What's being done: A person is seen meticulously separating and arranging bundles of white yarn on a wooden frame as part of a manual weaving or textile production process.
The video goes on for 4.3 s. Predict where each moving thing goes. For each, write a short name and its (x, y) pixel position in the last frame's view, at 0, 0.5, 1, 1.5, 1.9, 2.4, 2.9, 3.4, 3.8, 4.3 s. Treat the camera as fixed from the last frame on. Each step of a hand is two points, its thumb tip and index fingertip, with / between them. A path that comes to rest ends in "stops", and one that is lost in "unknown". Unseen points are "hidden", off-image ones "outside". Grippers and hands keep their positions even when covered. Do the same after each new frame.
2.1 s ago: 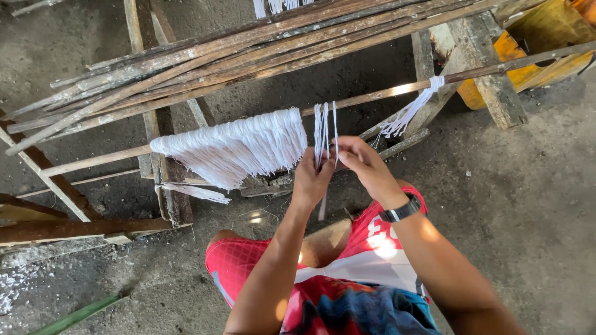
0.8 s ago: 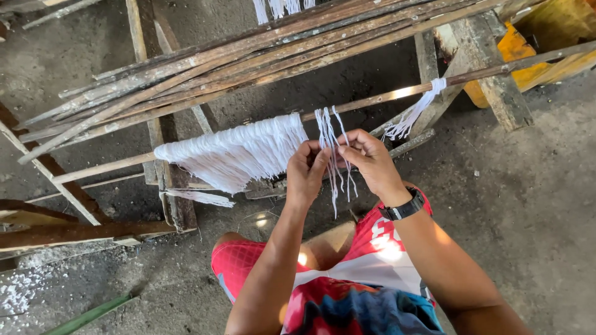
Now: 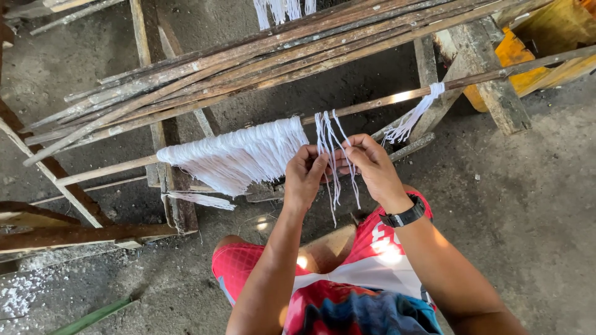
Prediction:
small white yarn bundle: (332, 154) (331, 153) (332, 149) (334, 146) (332, 150) (342, 153) (353, 155) (352, 149) stops
left hand: (322, 156)/(327, 158) (317, 155)/(324, 156) (313, 155)/(322, 154) (309, 157)/(317, 156) (324, 158)/(322, 154) (290, 157)/(292, 145) (314, 205)/(307, 199) (345, 153)/(344, 155) (347, 162)/(351, 158) (339, 163)/(346, 165)
right hand: (347, 148)/(344, 146) (354, 146)/(347, 146) (345, 150)/(341, 144) (333, 157)/(331, 149) (329, 161)/(329, 153) (342, 142)/(334, 142) (355, 158)/(346, 149) (350, 164)/(349, 157) (359, 168)/(355, 157) (372, 164)/(362, 170)

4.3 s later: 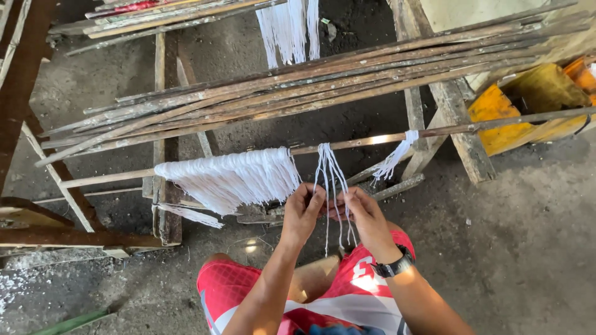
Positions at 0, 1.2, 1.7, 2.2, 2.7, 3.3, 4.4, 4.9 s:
small white yarn bundle: (332, 181) (318, 158) (343, 190) (402, 157) (402, 157) (385, 160) (392, 148) (391, 150)
thin wooden stick: hidden hidden hidden (303, 72) (303, 70) (362, 158) (338, 199) (340, 211)
left hand: (318, 192)/(325, 194) (307, 225)/(307, 219) (267, 216)/(272, 208) (217, 111)/(218, 108) (218, 68)/(218, 71) (219, 281)/(223, 279) (239, 285)/(240, 282) (236, 289)/(236, 291)
right hand: (347, 196)/(338, 200) (336, 157)/(333, 149) (354, 148)/(356, 140) (429, 138)/(435, 129) (430, 139)/(434, 129) (404, 141)/(424, 129) (427, 126)/(430, 127) (427, 128)/(424, 126)

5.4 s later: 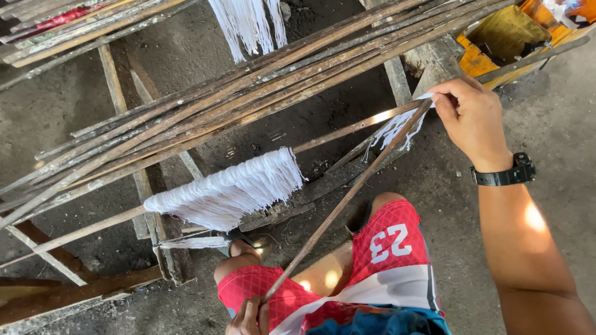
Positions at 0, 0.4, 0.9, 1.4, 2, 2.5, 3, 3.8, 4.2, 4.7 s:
small white yarn bundle: (402, 125) (400, 126) (398, 124) (399, 142) (491, 89) (536, 85) (588, 79) outside (285, 16) (259, 10)
thin wooden stick: (349, 197) (350, 197) (368, 181) (374, 190) (426, 171) (452, 173) (492, 175) outside (250, 12) (233, 9)
left hand: (266, 303)/(262, 301) (268, 300)/(267, 299) (301, 282)/(303, 285) (311, 241)/(303, 223) (281, 156)/(258, 150) (277, 158)/(258, 152) (353, 270)/(353, 252) outside (184, 51)/(175, 44) (233, 22)/(223, 17)
right hand: (438, 93)/(431, 93) (438, 91)/(431, 91) (431, 108)/(429, 101) (437, 96)/(415, 96) outside unknown

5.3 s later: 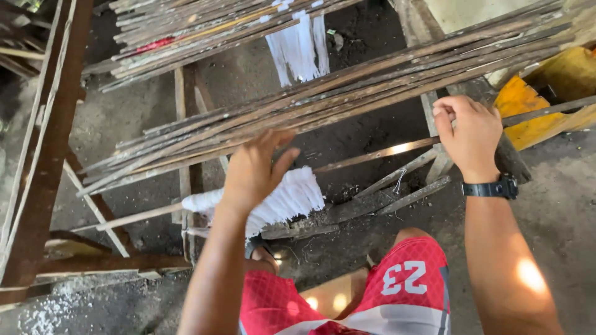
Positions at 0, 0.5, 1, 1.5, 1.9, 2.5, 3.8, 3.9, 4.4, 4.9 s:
small white yarn bundle: hidden (309, 195) (330, 195) (357, 196) (370, 202) (342, 189) (361, 195) (361, 199) (365, 206) (356, 207)
small white yarn bundle: hidden hidden hidden (314, 195) (313, 186) hidden (330, 193) (333, 196) (327, 189) (327, 189)
left hand: (296, 148)/(291, 134) (279, 195)/(267, 184) (282, 206)/(266, 192) (327, 229)/(327, 206) (319, 214)/(307, 196) (344, 200)/(343, 190) (338, 205)/(336, 202) (337, 218)/(333, 213) (347, 221)/(349, 222) (355, 202)/(359, 205)
right hand: (441, 109)/(436, 107) (309, 193)/(310, 180) (342, 188)/(341, 178) (356, 186)/(355, 181) (366, 200)/(359, 190) (349, 197)/(345, 191) (353, 194)/(349, 191) (356, 194)/(351, 192) (372, 203)/(364, 198) (365, 206)/(363, 202)

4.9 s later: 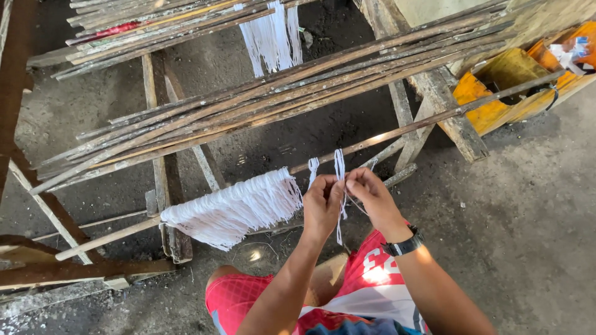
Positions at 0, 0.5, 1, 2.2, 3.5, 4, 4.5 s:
small white yarn bundle: (340, 186) (334, 169) (339, 184) (360, 174) (343, 178) (342, 178) (339, 183)
left hand: (339, 182)/(342, 185) (335, 180)/(328, 175) (335, 182)/(334, 179) (335, 185)/(337, 183) (333, 186)/(339, 189) (338, 188)/(339, 191) (335, 196)/(337, 200)
right hand: (348, 184)/(346, 181) (344, 168)/(341, 169) (346, 182)/(343, 170) (378, 151)/(377, 153) (340, 184)/(338, 178) (342, 187)/(342, 186) (345, 186)/(345, 186)

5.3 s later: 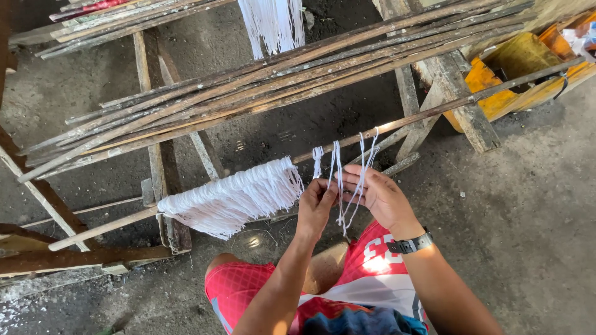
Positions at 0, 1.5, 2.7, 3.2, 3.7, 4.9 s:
small white yarn bundle: (350, 179) (409, 135) stops
small white yarn bundle: (318, 162) (315, 166) (321, 184) (321, 184) (341, 172) (331, 178)
left hand: (333, 187)/(337, 192) (316, 194)/(316, 185) (316, 186)/(319, 186) (318, 186)/(319, 188) (314, 190)/(315, 188) (306, 225)/(307, 218)
right hand: (366, 172)/(348, 167) (436, 145)/(443, 138) (333, 170)/(328, 168) (326, 172)/(325, 172) (356, 160)/(346, 153) (330, 184)/(321, 177)

